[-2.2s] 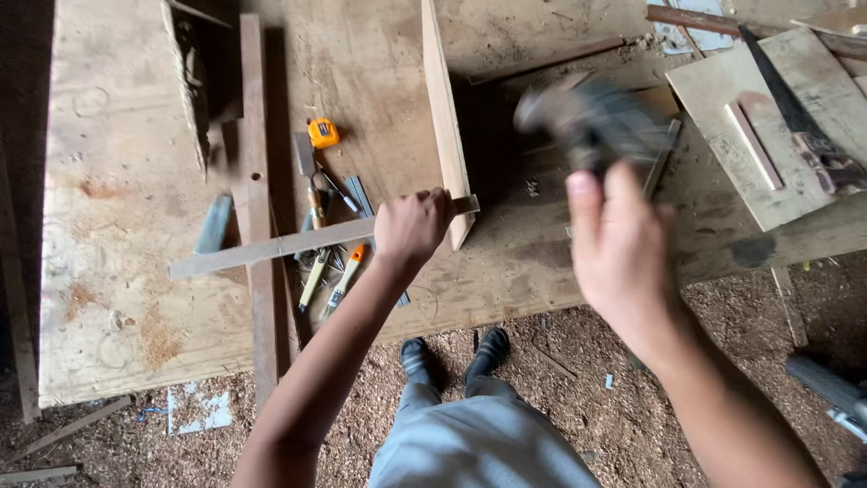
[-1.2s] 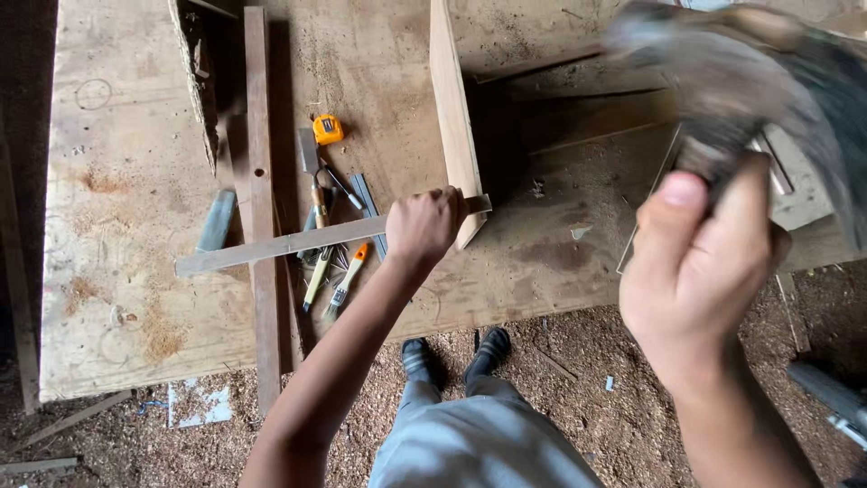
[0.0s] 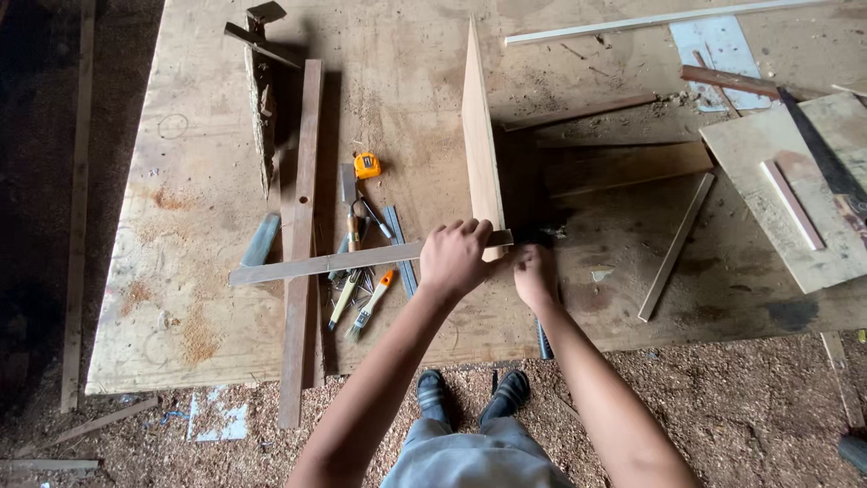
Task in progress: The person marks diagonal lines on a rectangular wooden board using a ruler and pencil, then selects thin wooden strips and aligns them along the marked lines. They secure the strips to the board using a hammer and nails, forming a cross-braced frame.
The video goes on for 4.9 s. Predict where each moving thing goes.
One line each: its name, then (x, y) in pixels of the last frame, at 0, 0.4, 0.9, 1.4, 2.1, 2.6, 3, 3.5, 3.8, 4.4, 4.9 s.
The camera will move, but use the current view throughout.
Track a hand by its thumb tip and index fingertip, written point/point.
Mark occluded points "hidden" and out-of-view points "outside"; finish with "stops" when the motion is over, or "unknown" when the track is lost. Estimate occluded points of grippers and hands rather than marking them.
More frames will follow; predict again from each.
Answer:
rectangular wooden board: (481, 142) (487, 166) (502, 191) (493, 183) (477, 190) (510, 169) (532, 109) (529, 169) (530, 158) (548, 150) (542, 157)
thin wooden strip: (368, 258) (365, 266) (383, 267) (365, 273) (371, 289) (393, 282) (408, 266) (455, 195) (445, 189) (439, 250) (436, 262)
left hand: (517, 259)/(481, 242) (493, 219)/(450, 204) (468, 174)/(450, 183) (454, 169)/(434, 181) (478, 218)/(451, 213) (483, 211)/(458, 197) (480, 170)/(464, 159) (463, 180)/(461, 185) (432, 172)/(449, 187) (447, 152)/(460, 157) (447, 164)/(456, 169)
right hand: (517, 264)/(524, 248) (512, 253)/(534, 239) (550, 231)/(559, 236) (542, 233)/(546, 234) (482, 236)/(499, 187) (513, 215)/(493, 180) (528, 167)/(492, 135) (504, 187)/(477, 164) (497, 181)/(470, 160) (503, 148)/(488, 142) (504, 155)/(479, 148)

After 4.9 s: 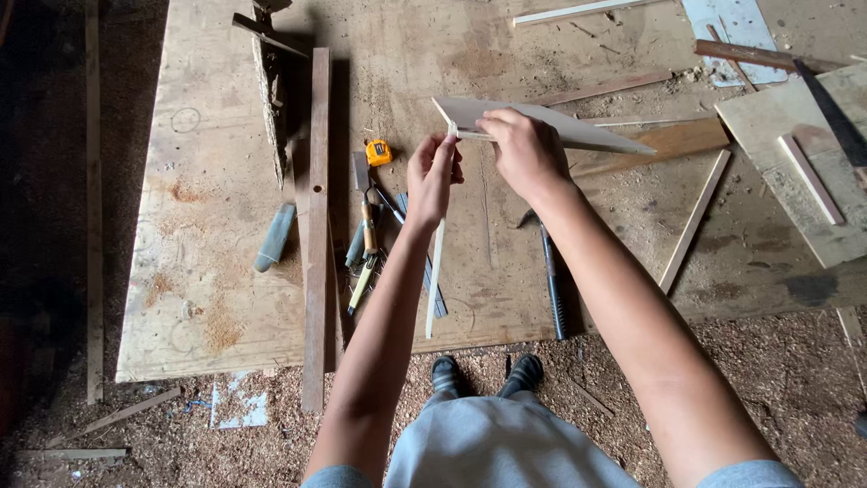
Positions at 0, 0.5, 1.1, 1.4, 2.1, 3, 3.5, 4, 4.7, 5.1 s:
rectangular wooden board: (542, 127) (537, 123) (533, 133) (520, 135) (505, 93) (492, 135) (490, 128) (478, 124) (462, 149) (438, 153)
thin wooden strip: (440, 237) (441, 235) (451, 147) (404, 204) (380, 177) (371, 232) (374, 224) (363, 226) (369, 248) (344, 251)
left hand: (448, 137)/(457, 143) (450, 139)/(456, 142) (476, 143)/(462, 143) (504, 158)/(475, 149) (540, 200)/(518, 166) (514, 240)/(500, 219) (522, 232)/(493, 206) (509, 221)/(487, 208) (479, 223)/(454, 209) (499, 179)/(524, 149)
right hand: (504, 128)/(479, 122) (507, 131)/(478, 124) (495, 131)/(484, 125) (503, 169)/(503, 151) (512, 181)/(506, 184) (490, 229)/(503, 214) (476, 230)/(503, 209) (480, 221)/(497, 197) (441, 239)/(447, 215) (520, 220)/(537, 172)

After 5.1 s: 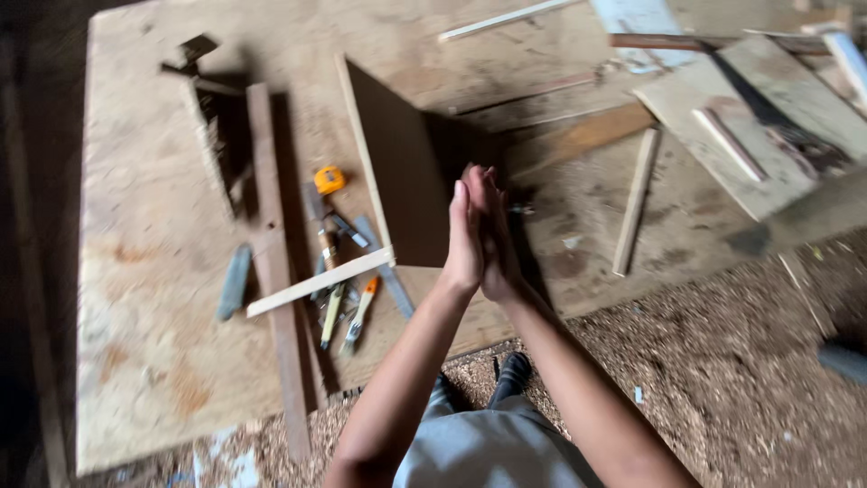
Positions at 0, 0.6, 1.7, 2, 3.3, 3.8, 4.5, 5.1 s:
rectangular wooden board: (397, 169) (397, 169) (397, 169) (397, 169) (397, 169) (397, 169) (394, 142) (431, 115)
thin wooden strip: (320, 282) (320, 282) (320, 282) (320, 282) (320, 282) (320, 282) (298, 248) (311, 253)
thin wooden strip: (637, 201) (637, 201) (637, 201) (639, 189) (534, 152) (441, 217) (442, 206) (531, 207)
left hand: (449, 180)/(471, 148) (535, 198)/(585, 188) (602, 228)/(598, 223) (602, 231)/(597, 231) (530, 153)/(526, 125) (443, 160)/(433, 143) (381, 185)/(376, 172) (354, 134)/(355, 115)
right hand: (477, 217)/(487, 168) (607, 241)/(581, 222) (603, 225)/(605, 232) (602, 225)/(611, 239) (497, 149)/(487, 152) (450, 169)/(434, 183) (430, 161)/(433, 178) (498, 127)/(512, 144)

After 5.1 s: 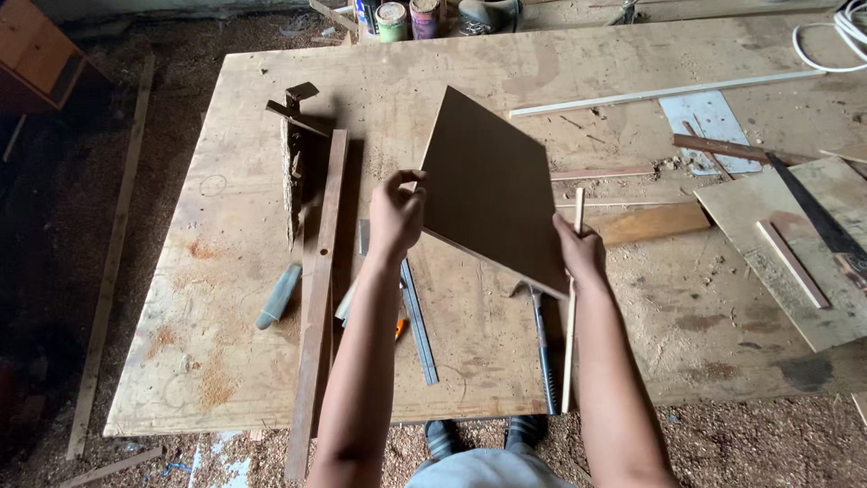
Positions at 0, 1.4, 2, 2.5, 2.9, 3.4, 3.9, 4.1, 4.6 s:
rectangular wooden board: (492, 187) (451, 144) (452, 179) (463, 177) (459, 184) (451, 179) (454, 193) (461, 185) (459, 196)
thin wooden strip: (352, 291) (560, 247) (555, 278) (534, 275) (530, 273) (522, 252) (539, 262) stops
thin wooden strip: (573, 298) (512, 239) (451, 218) (454, 211) (454, 203) (452, 197) (505, 250) (517, 273) (516, 266)
left hand: (420, 194)/(425, 178) (464, 247)/(459, 233) (459, 277)/(464, 273) (447, 263)/(454, 260) (446, 257)/(451, 256) (442, 294)/(442, 281) (464, 249)/(436, 223) (485, 220)/(460, 191) (465, 222)/(466, 203)
right hand: (555, 213)/(564, 230) (469, 201)/(477, 157) (452, 220)/(458, 193) (454, 210)/(464, 182) (456, 206)/(464, 180) (451, 201)/(456, 175) (490, 207)/(488, 207) (503, 235)/(499, 237) (506, 219)/(499, 223)

